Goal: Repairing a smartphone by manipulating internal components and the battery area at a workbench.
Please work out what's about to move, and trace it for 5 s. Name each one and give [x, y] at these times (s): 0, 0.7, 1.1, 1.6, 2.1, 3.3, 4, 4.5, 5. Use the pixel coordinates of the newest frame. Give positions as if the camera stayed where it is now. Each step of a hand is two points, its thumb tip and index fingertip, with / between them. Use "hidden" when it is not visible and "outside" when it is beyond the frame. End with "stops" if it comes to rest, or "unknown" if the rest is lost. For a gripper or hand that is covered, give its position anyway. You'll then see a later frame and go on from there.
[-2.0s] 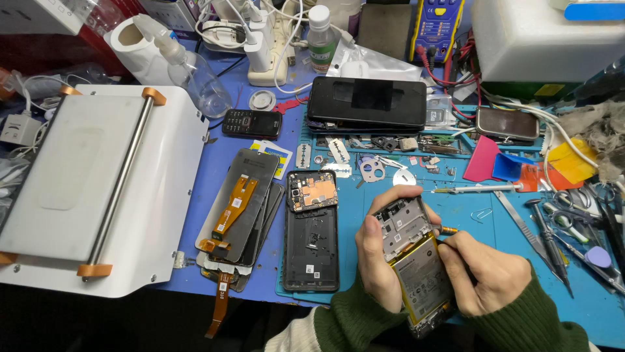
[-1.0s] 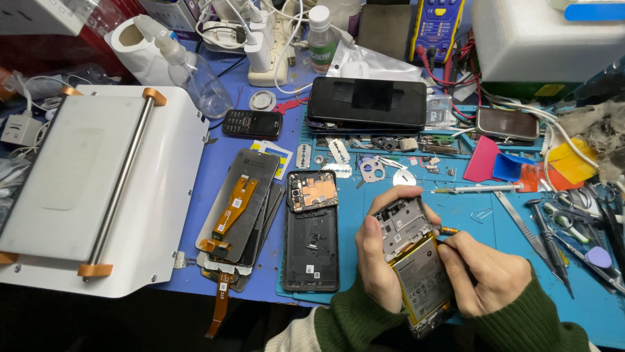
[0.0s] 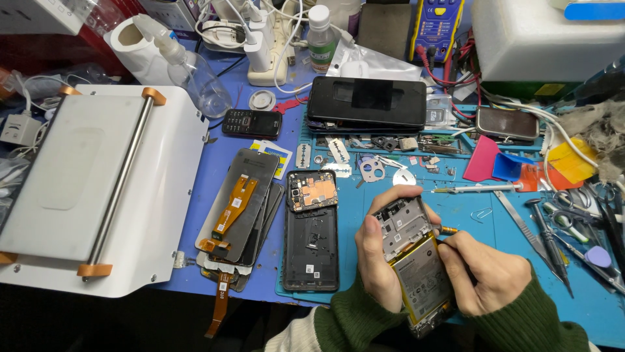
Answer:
thin black pry tool: [465, 266] [465, 266] [464, 266] [464, 266] [464, 266] [462, 269] [466, 282] [469, 290] [466, 289]
right hand: [445, 250]/[446, 260] [445, 250]/[446, 260] [445, 249]/[446, 259] [444, 249]/[445, 259] [445, 249]/[445, 259] [442, 250]/[443, 266] [445, 265]/[450, 284] [449, 273]/[450, 289] [446, 272]/[449, 286]

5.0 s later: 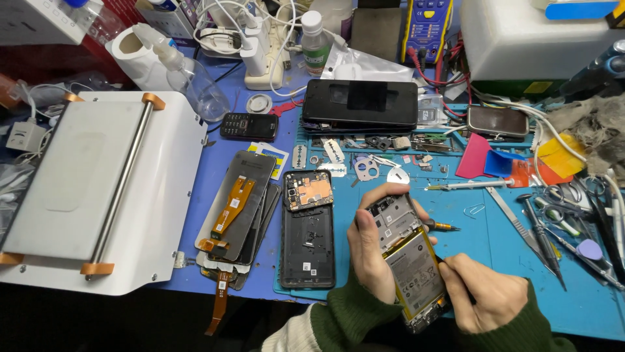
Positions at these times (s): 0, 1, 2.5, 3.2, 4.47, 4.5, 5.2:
thin black pry tool: [464, 285] [456, 260] [463, 278] [465, 282] [459, 260] stops
left hand: [360, 213]/[404, 192] [368, 215]/[409, 192] [362, 217]/[410, 193] [367, 215]/[411, 193] stops
right hand: [444, 267]/[448, 282] [436, 240]/[439, 254] [444, 259]/[443, 276] [445, 263]/[447, 281] [438, 245]/[440, 254] stops

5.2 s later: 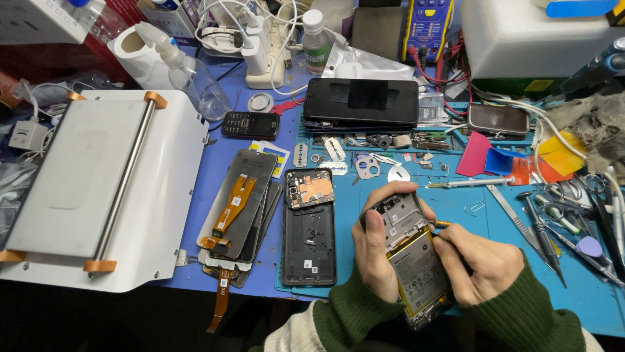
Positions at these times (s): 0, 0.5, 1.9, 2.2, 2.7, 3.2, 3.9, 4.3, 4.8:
thin black pry tool: [460, 257] [458, 257] [462, 277] [456, 257] [459, 248] [463, 262] [464, 273] [461, 255] [460, 251]
right hand: [440, 242]/[441, 253] [439, 242]/[440, 252] [446, 251]/[445, 266] [441, 234]/[439, 248] [436, 239]/[438, 248] [440, 247]/[442, 258] [446, 253]/[448, 270] [439, 241]/[441, 251] [439, 242]/[439, 249]

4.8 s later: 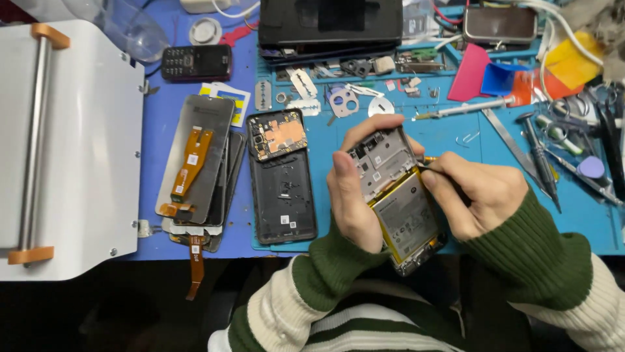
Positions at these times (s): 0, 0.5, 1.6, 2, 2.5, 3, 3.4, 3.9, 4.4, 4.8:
thin black pry tool: [453, 184] [466, 209] [463, 211] [455, 193] [466, 213] [472, 224] [464, 210] [465, 190] [473, 218] [468, 226]
right hand: [429, 176]/[429, 184] [442, 198]/[441, 209] [446, 194]/[446, 206] [435, 180]/[436, 192] [441, 199]/[442, 214] [449, 209]/[450, 224] [443, 192]/[444, 204] [435, 181]/[440, 194] [446, 210]/[451, 222] [448, 209]/[448, 221]

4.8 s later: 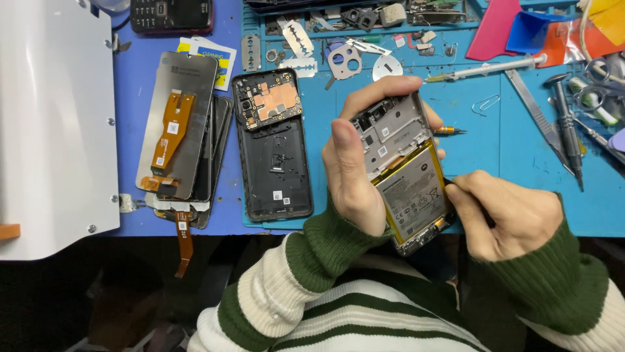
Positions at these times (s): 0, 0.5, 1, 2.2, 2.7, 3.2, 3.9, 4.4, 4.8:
opened smartphone frame with battery: [403, 173] [405, 182] [405, 178] [402, 189] [407, 191] [406, 190] stops
thin black pry tool: [478, 203] [473, 161] [481, 205] [475, 181] [471, 192] [467, 204] [472, 209] [468, 197] [471, 184]
right hand: [457, 185]/[456, 197] [445, 151]/[450, 167] [455, 196]/[455, 208] [445, 178]/[450, 188] [447, 185]/[444, 191] [447, 189]/[447, 201] [450, 196]/[454, 214] [442, 188]/[456, 209] [440, 195]/[455, 181]

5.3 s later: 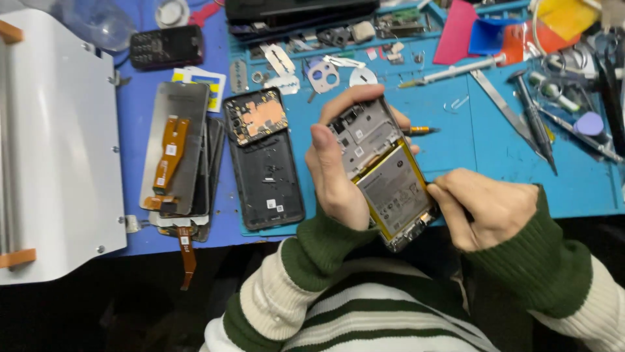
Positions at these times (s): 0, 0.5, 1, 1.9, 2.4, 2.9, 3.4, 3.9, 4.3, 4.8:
opened smartphone frame with battery: [382, 173] [381, 167] [380, 169] [375, 169] [377, 171] [375, 170] [381, 178] [383, 173] [385, 174] [379, 188]
thin black pry tool: [455, 197] [461, 209] [457, 206] [453, 206] [456, 215] [449, 211] [452, 202] [454, 208] [451, 191] [445, 192]
right hand: [437, 184]/[439, 196] [434, 183]/[444, 204] [432, 182]/[450, 208] [429, 178]/[435, 199] [433, 188]/[446, 212] [430, 181]/[439, 201] [428, 176]/[450, 203] [438, 180]/[438, 194] [431, 172]/[449, 199] [426, 186]/[448, 197]

